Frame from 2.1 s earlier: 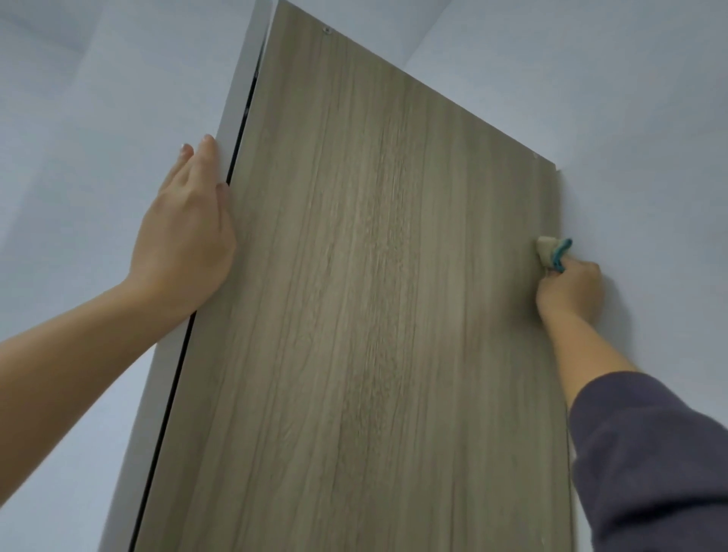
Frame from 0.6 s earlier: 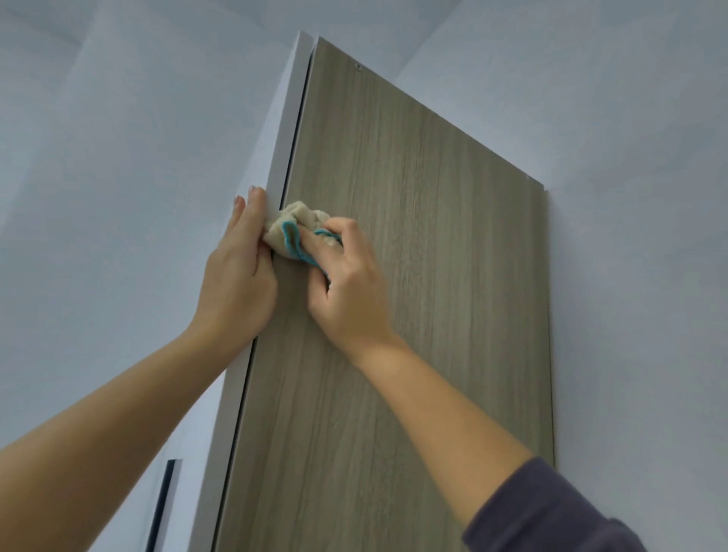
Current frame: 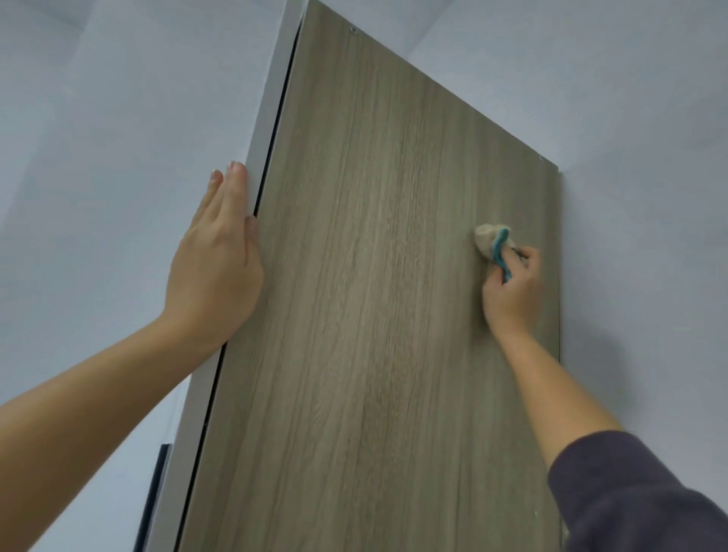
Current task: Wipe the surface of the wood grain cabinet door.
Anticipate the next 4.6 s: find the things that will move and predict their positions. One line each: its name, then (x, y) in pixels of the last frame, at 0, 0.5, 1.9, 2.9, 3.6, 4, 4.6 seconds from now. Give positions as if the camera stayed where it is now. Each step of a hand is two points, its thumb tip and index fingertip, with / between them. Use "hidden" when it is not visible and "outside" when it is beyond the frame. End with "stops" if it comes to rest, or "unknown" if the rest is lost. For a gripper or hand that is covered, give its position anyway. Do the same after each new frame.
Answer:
beige cleaning cloth with teal trim: (494, 245) (554, 293) (400, 271) (488, 316) (279, 360) (497, 355) (499, 381)
left hand: (242, 216)/(233, 161) (240, 217)/(237, 160) (230, 260)/(221, 197) (228, 283)/(220, 220) (209, 316)/(209, 262) (211, 354)/(199, 291) (209, 353)/(201, 292)
right hand: (497, 268)/(495, 247) (556, 314)/(557, 301) (413, 301)/(402, 273) (487, 349)/(487, 331) (306, 383)/(281, 350) (496, 384)/(496, 361) (503, 415)/(501, 395)

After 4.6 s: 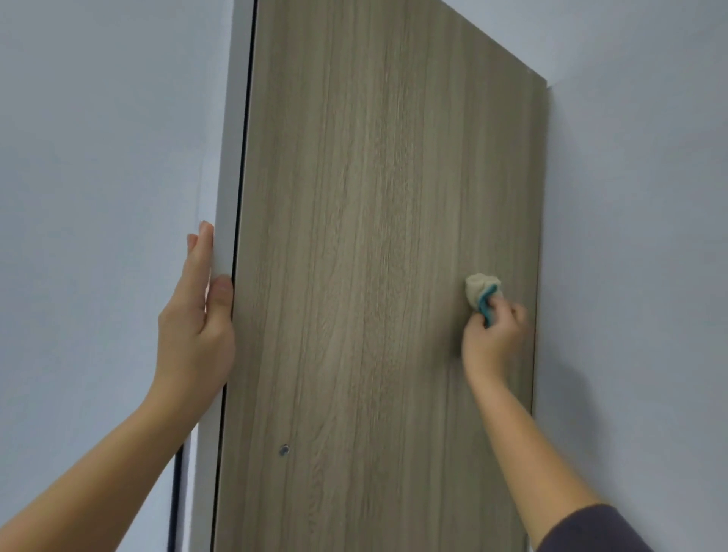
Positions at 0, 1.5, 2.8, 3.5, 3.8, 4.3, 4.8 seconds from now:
beige cleaning cloth with teal trim: (482, 294) (509, 329) (271, 425) (501, 365) (529, 366) (451, 396) (279, 483)
left hand: (221, 278)/(204, 222) (223, 326)/(200, 265) (222, 326)/(204, 266) (223, 378)/(197, 315) stops
right hand: (485, 322)/(484, 306) (506, 353)/(508, 339) (273, 438)/(256, 427) (498, 396)/(500, 378) (530, 388)/(532, 377) (449, 419)/(455, 405) (277, 506)/(273, 495)

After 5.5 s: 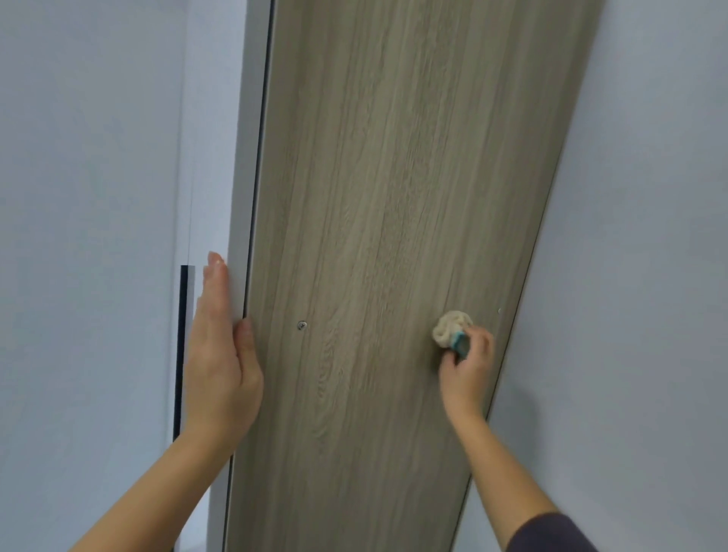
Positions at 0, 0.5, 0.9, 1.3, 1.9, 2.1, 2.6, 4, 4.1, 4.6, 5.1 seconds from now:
beige cleaning cloth with teal trim: (453, 331) (507, 328) (452, 344) (316, 393) (332, 400) (418, 367) (501, 356) (259, 485) (253, 491) (417, 393) (495, 378)
left hand: (244, 320)/(217, 260) (244, 323)/(220, 261) (244, 321)/(222, 260) (239, 324)/(219, 264) (234, 378)/(211, 324) (234, 385)/(210, 330) (233, 384)/(212, 330) (218, 498)/(205, 452) (220, 510)/(209, 467) (210, 523)/(195, 498) (216, 523)/(209, 496)
right hand: (450, 357)/(455, 333) (509, 347)/(513, 331) (448, 367)/(457, 347) (314, 417)/(316, 400) (347, 420)/(336, 406) (422, 394)/(419, 369) (500, 374)/(505, 356) (263, 511)/(253, 475) (266, 514)/(253, 476) (417, 415)/(422, 390) (492, 400)/(498, 383)

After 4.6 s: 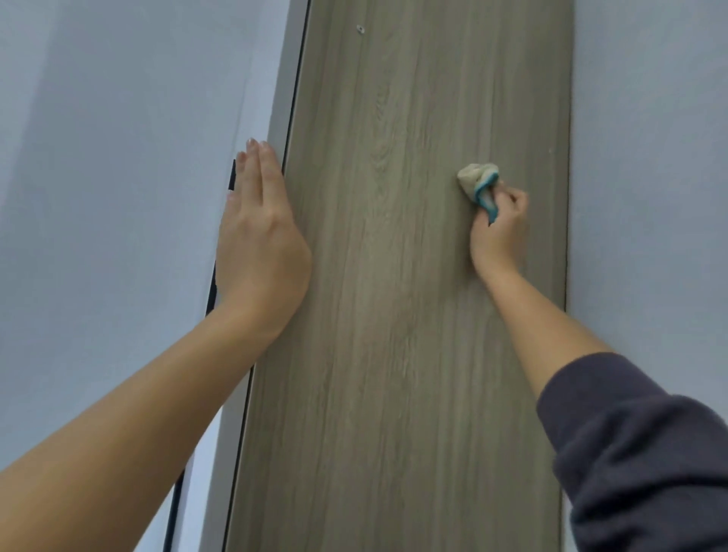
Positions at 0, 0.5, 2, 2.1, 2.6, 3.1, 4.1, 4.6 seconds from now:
beige cleaning cloth with teal trim: (479, 186) (563, 226) (543, 292) (554, 301) (476, 275) (346, 286) (526, 325) (319, 356)
left hand: (260, 220)/(252, 144) (267, 222)/(267, 146) (268, 262)/(253, 198) (270, 262)/(254, 197) (264, 268)/(253, 197) (256, 286)/(247, 215) (253, 331)/(245, 262) (242, 337)/(240, 261)
right hand: (483, 211)/(483, 190) (567, 249)/(568, 240) (533, 310)/(541, 298) (542, 318)/(547, 312) (478, 306)/(478, 286) (371, 318)/(358, 278) (524, 354)/(523, 339) (338, 393)/(327, 348)

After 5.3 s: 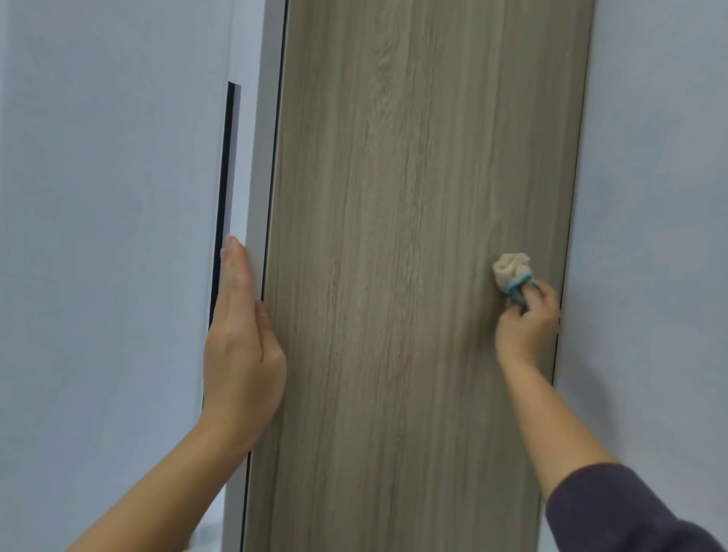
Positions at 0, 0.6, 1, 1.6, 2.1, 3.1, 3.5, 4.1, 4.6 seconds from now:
beige cleaning cloth with teal trim: (513, 275) (513, 297) (388, 299) (413, 343) (546, 351) (299, 460) (419, 430) (546, 407) (409, 461)
left hand: (255, 307)/(233, 242) (250, 307)/(235, 246) (247, 308)/(234, 245) (254, 370)/(228, 308) (254, 374)/(224, 319) (241, 442)/(221, 381) (245, 454)/(214, 397) (244, 454)/(219, 399) (236, 459)/(220, 400)
right hand: (515, 306)/(513, 286) (510, 322)/(512, 308) (405, 339)/(394, 305) (434, 374)/(420, 337) (543, 377)/(553, 355) (316, 472)/(295, 450) (432, 453)/(422, 418) (540, 422)/(551, 405) (411, 497)/(418, 457)

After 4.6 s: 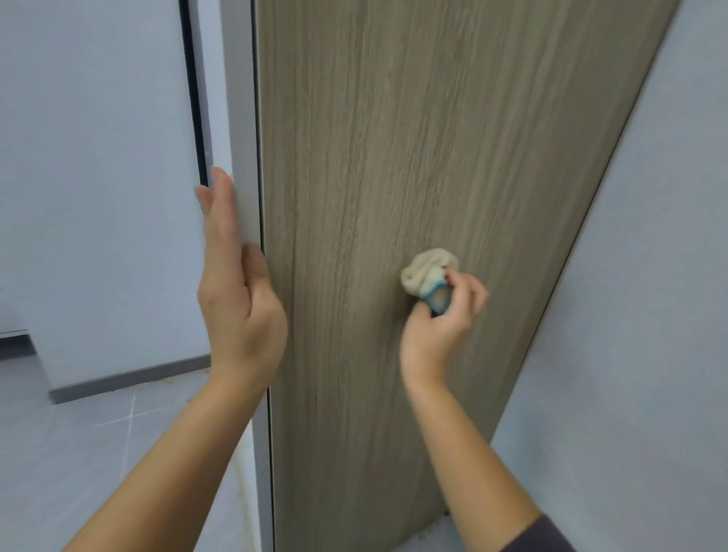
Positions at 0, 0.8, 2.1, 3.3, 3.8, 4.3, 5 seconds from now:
beige cleaning cloth with teal trim: (429, 278) (446, 326) (301, 403) (426, 387) (307, 478) (329, 505) outside
left hand: (247, 254)/(218, 183) (267, 326)/(218, 274) (252, 384)/(233, 333) (263, 388)/(234, 348) (259, 428)/(241, 383) (266, 511)/(259, 529) outside
right hand: (428, 308)/(438, 274) (450, 356)/(450, 323) (297, 411)/(296, 397) (420, 407)/(429, 384) (312, 471)/(303, 470) (324, 498)/(340, 476) outside

